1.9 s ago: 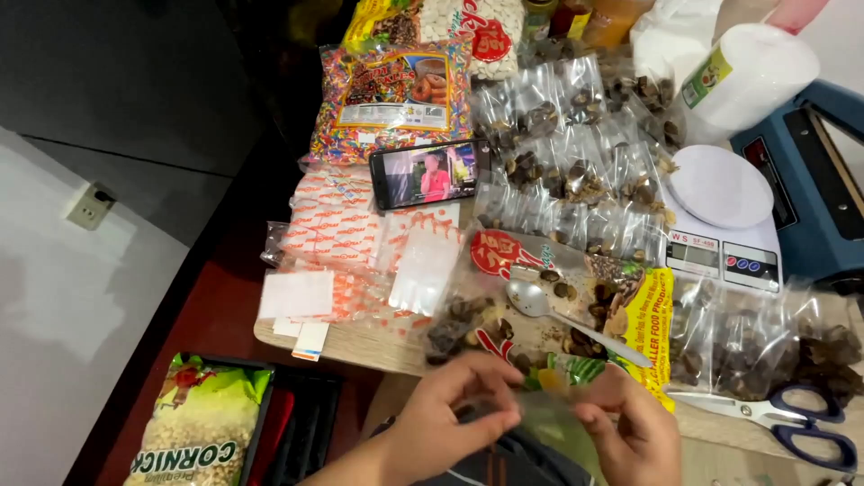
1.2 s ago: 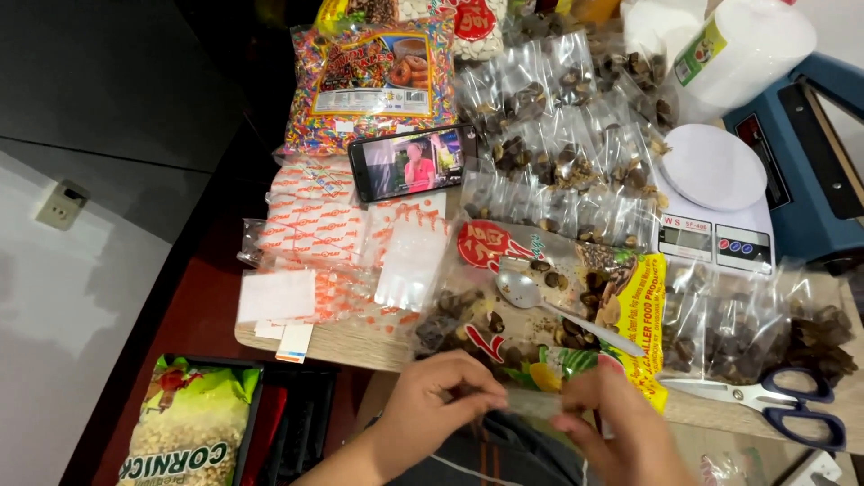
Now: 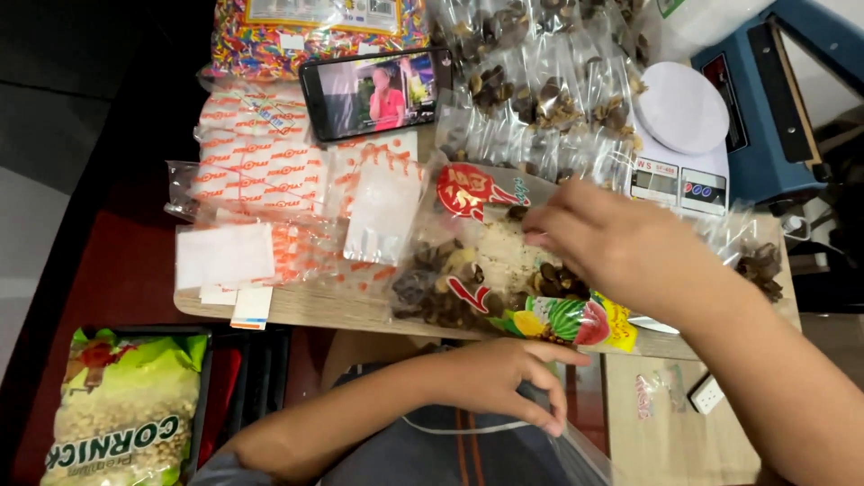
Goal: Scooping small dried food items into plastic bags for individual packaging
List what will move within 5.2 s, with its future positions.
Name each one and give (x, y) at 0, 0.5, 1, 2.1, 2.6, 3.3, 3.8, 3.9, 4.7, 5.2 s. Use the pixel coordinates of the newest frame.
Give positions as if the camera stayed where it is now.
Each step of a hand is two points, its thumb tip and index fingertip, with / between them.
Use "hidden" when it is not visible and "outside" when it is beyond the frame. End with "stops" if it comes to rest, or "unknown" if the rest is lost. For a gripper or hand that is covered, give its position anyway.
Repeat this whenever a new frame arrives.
metal spoon: (540, 232) (517, 217) (500, 205) (538, 230) (562, 238) (601, 245) (657, 212) (654, 212) (602, 213) (706, 209)
small clear plastic bag: (581, 450) (593, 433) (595, 434) (593, 417) (581, 410) (462, 275) (491, 236) (494, 235) (494, 221) (510, 229)
left hand: (556, 425)/(560, 427) (564, 413)/(570, 410) (562, 412)/(567, 403) (555, 393)/(558, 393) (556, 403)/(564, 389) (475, 271)/(473, 264) (469, 240)/(467, 237) (473, 241)/(469, 238) (497, 256)/(509, 215) (520, 257)/(537, 222)
right hand: (534, 251)/(532, 225) (516, 221)/(529, 216) (503, 210)/(531, 223) (575, 166)/(569, 187) (610, 217)/(598, 221) (643, 222)/(633, 226) (733, 185)/(719, 191) (725, 182)/(711, 188) (657, 181)/(648, 175) (792, 185)/(776, 184)

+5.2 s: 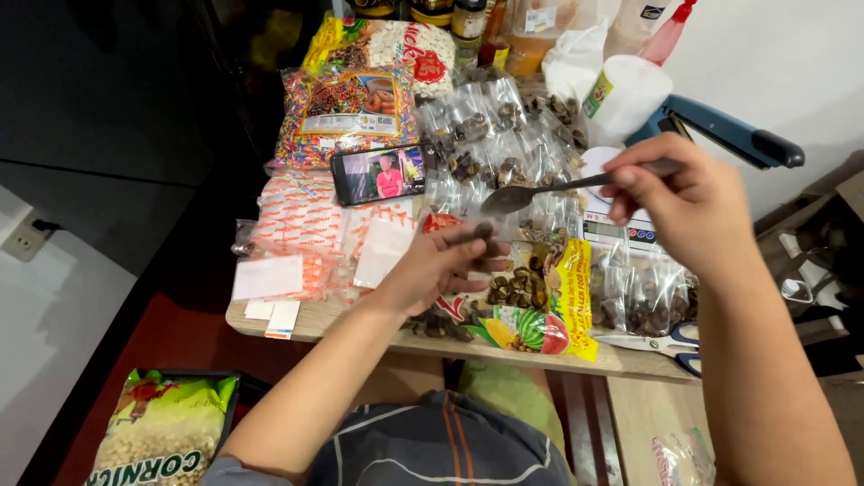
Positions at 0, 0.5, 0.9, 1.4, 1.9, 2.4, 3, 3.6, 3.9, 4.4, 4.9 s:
metal spoon: (570, 185) (645, 167) (582, 265) (585, 291) (586, 291) (579, 282) (580, 291) (583, 290) (622, 273) (735, 273) outside
small clear plastic bag: (481, 243) (474, 240) (447, 181) (510, 80) (504, 97) (443, 120) (443, 120) (443, 120) (443, 120) hidden hidden
small clear plastic bag: hidden hidden hidden hidden hidden hidden (374, 291) (366, 309) (359, 316) (439, 351) (497, 370)
left hand: (481, 248)/(496, 232) (477, 224)/(485, 220) (467, 176)/(464, 176) (502, 55)/(508, 59) (486, 82)/(493, 60) (373, 283)/(387, 261) (387, 321)/(387, 296) (372, 345)/(372, 343) (371, 333)/(359, 339) (433, 346)/(441, 345) (478, 353)/(487, 363)
right hand: (620, 171)/(613, 172) (721, 153)/(710, 163) (631, 259)/(627, 263) (634, 304)/(627, 304) (631, 304)/(625, 302) (628, 312)/(616, 301) (629, 317)/(619, 309) (632, 316)/(623, 309) (636, 317)/(650, 316) (737, 306)/(725, 338) outside

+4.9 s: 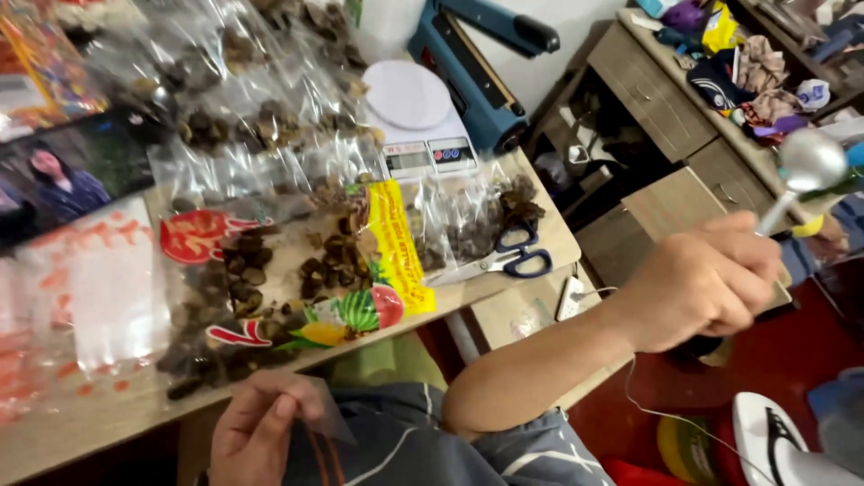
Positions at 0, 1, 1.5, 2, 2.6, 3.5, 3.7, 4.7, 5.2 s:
metal spoon: (780, 207) (458, 277) (356, 299) (362, 300) (343, 319) (328, 286) (330, 256) hidden hidden
small clear plastic bag: (319, 408) (320, 415) (308, 385) (304, 385) (292, 384) (280, 387) (254, 384) (230, 381) (230, 375)
left hand: (288, 399)/(306, 401) (295, 415)/(292, 416) (288, 407)/(283, 401) (280, 403)/(281, 403) (271, 405)/(272, 407) (240, 405)/(247, 393) (204, 403)/(213, 392) (186, 409)/(194, 395) (184, 410)/(193, 398)
right hand: (715, 184)/(722, 243) (548, 373)/(477, 355) (331, 368)/(359, 374) (331, 365)/(350, 365) (317, 379)/(343, 375) (314, 363)/(331, 360) (365, 296)/(360, 261) unknown

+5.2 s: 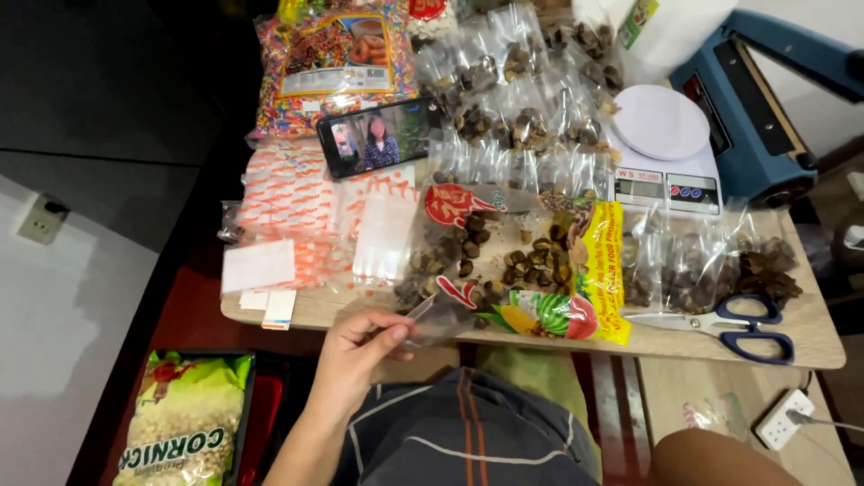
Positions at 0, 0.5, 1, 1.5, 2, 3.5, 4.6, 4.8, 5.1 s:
metal spoon: hidden hidden hidden (535, 261) (582, 238) (579, 163) (617, 293) (557, 299) (604, 272)
small clear plastic bag: (439, 317) (426, 317) (424, 315) (411, 300) (446, 251) (497, 227) (479, 325) (495, 339) (549, 344)
left hand: (403, 327)/(409, 322) (394, 328)/(399, 322) (387, 328)/(392, 325) (382, 313)/(386, 306) (418, 255)/(424, 251) (499, 251)/(505, 214) (471, 332)/(479, 320) (474, 341)/(486, 328) (484, 322)/(532, 299)

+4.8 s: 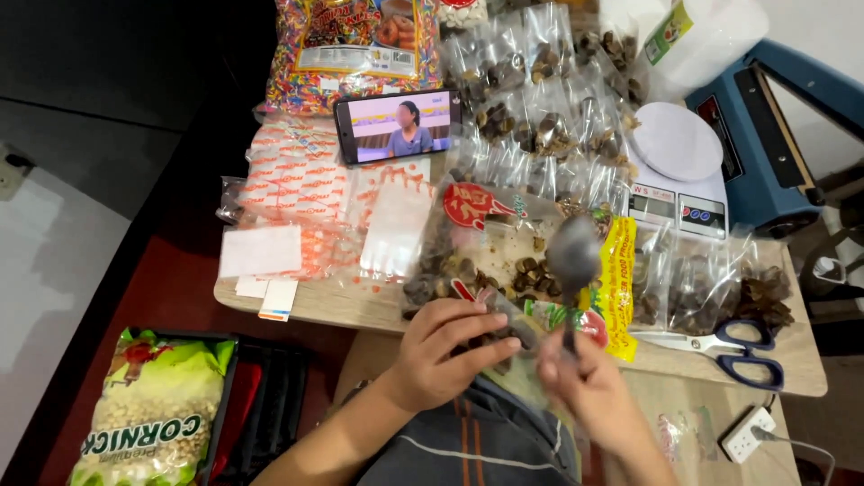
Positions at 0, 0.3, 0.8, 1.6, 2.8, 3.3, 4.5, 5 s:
metal spoon: (570, 308) (632, 287) (652, 276) (642, 261) (630, 266) (715, 239) (802, 249) (597, 250)
small clear plastic bag: (510, 346) (570, 355) (589, 351) (500, 295) (516, 298) (504, 297) (401, 277) (391, 283)
left hand: (498, 349)/(514, 336) (509, 329)/(553, 308) (568, 361)/(574, 319) (502, 331)/(502, 280) (507, 334)/(512, 277) (464, 279)/(501, 267) (401, 296)/(389, 259) (387, 302)/(386, 268)
right hand: (547, 365)/(548, 360) (611, 350)/(610, 350) (623, 334)/(617, 327) (666, 260)/(698, 248) (649, 259)/(662, 261) (742, 236)/(753, 240) (855, 274)/(857, 280) (616, 247)/(631, 252)

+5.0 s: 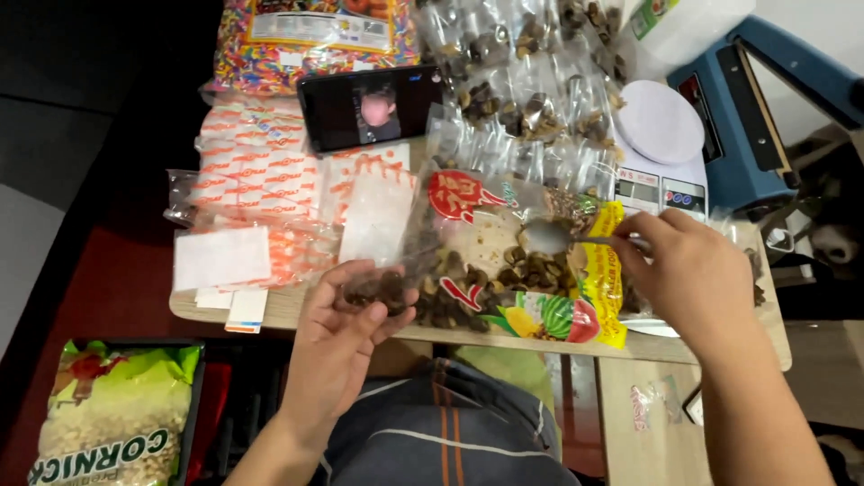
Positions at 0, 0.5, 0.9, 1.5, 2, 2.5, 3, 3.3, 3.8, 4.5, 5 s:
metal spoon: (591, 240) (574, 233) (546, 248) (549, 243) (544, 235) (588, 230) (531, 230) (547, 234) (519, 239) (583, 230) (614, 201)
small clear plastic bag: (381, 286) (419, 298) (444, 296) (357, 285) (372, 283) (375, 287) (391, 283) (413, 291) (400, 290) (429, 296) (439, 295)
left hand: (378, 307)/(374, 269) (415, 318)/(414, 273) (436, 319)/(430, 271) (351, 298)/(349, 267) (362, 296)/(361, 269) (368, 299)/(367, 271) (379, 301)/(385, 263) (388, 302)/(408, 268) (376, 302)/(395, 264) (427, 323)/(429, 273) (436, 321)/(435, 273)
right hand: (612, 237)/(626, 242) (607, 237)/(606, 235) (590, 250)/(596, 246) (581, 245)/(594, 238) (570, 248)/(577, 242) (617, 237)/(626, 235) (543, 229)/(554, 223) (571, 229)/(572, 228) (541, 232)/(542, 231) (630, 226)/(631, 230) (660, 214)/(660, 207)

